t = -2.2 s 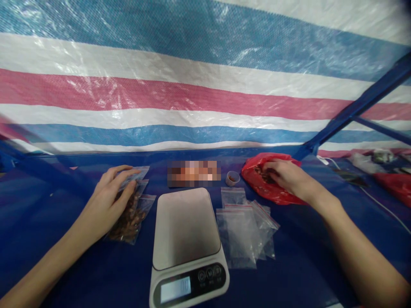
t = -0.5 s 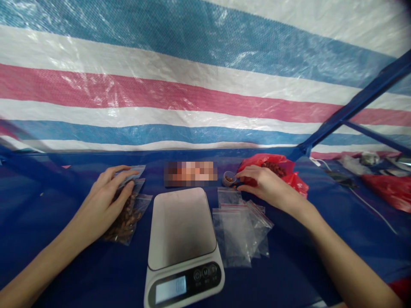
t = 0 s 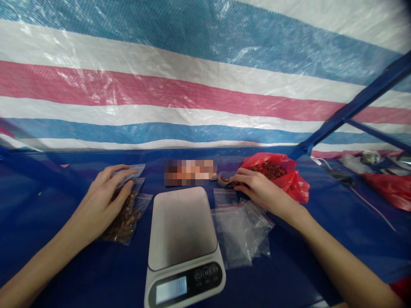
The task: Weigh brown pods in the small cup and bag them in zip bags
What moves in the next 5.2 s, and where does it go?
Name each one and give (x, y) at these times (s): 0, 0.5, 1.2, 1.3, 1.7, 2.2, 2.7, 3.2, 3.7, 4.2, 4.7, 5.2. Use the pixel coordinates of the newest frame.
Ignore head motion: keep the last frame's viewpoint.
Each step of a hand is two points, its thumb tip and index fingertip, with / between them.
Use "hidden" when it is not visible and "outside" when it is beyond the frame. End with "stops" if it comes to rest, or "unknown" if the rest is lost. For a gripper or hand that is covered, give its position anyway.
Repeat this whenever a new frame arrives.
right hand: (234, 184)/(226, 183) (230, 184)/(225, 186) (221, 186)/(217, 186) (225, 184)/(224, 187) (261, 169)/(261, 169) (272, 165)/(265, 169) (230, 178)/(224, 181) (265, 178)/(259, 171) (273, 158)/(266, 159) (234, 176)/(229, 182) (234, 168)/(228, 170) (241, 172)/(230, 168)

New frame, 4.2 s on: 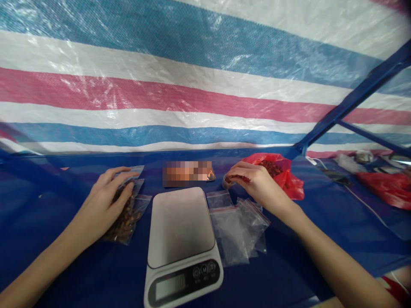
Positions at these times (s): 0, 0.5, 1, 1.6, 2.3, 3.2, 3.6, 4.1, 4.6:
left hand: (133, 185)/(139, 174) (133, 185)/(139, 175) (134, 185)/(139, 175) (133, 185)/(138, 175) (131, 184)/(137, 175) (130, 183)/(136, 173) (128, 182)/(135, 172) (128, 182)/(135, 172) (126, 181)/(132, 171)
right hand: (230, 176)/(226, 182) (230, 168)/(224, 170) (237, 172)/(227, 169) (231, 176)/(227, 177) (261, 165)/(256, 169) (224, 180)/(223, 181) (233, 170)/(233, 181) (233, 177)/(231, 180) (258, 172)/(253, 173)

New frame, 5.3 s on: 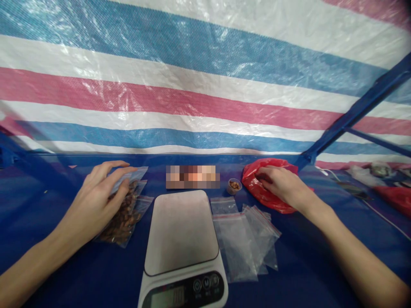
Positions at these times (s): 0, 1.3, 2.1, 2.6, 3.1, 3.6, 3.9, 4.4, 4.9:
left hand: (128, 182)/(136, 171) (124, 185)/(132, 185) (124, 185)/(134, 187) stops
right hand: (263, 179)/(255, 179) (250, 174)/(244, 174) (266, 168)/(258, 167) (239, 181)/(230, 179) (237, 183)/(228, 184) (257, 181)/(236, 180) (247, 180)/(237, 178) (243, 182)/(235, 177) (242, 183)/(234, 180)

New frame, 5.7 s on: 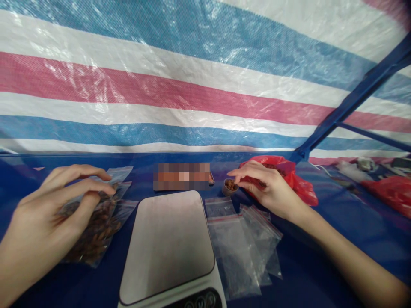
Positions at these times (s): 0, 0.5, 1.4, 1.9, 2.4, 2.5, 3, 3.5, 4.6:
small clear plastic cup: (230, 187) (230, 187) (230, 187) (230, 187) (230, 187) (230, 187) (230, 187) (230, 185) (185, 222)
portion of brown pods: (231, 184) (231, 184) (231, 184) (231, 184) (231, 184) (231, 184) (231, 184) (231, 182) (185, 216)
right hand: (239, 180)/(231, 180) (235, 179)/(230, 172) (230, 189)/(224, 186) (237, 183)/(233, 177) unknown

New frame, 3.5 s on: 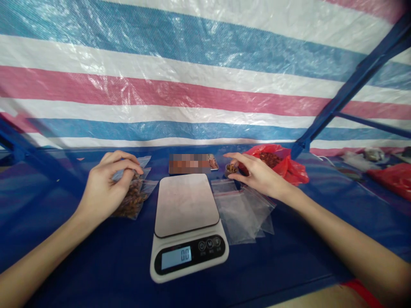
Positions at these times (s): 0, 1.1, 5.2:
small clear plastic cup: (232, 169) (194, 196) (194, 196)
portion of brown pods: (232, 167) (194, 191) (194, 191)
right hand: (229, 174)/(224, 155) (268, 162)/(262, 161) unknown

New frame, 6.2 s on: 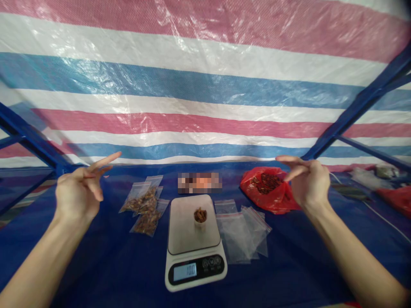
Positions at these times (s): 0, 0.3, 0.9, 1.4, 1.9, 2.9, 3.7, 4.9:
empty clear zip bag: (234, 238) (234, 238) (234, 238) (235, 236) (233, 215) (190, 161) (185, 166) (166, 202)
right hand: (299, 160)/(291, 175) (253, 181)/(256, 174) (244, 204)/(235, 174) (229, 223)/(229, 212) (236, 196)/(231, 194) (197, 153)/(198, 142) (193, 168)/(184, 172) (195, 224)/(194, 209)

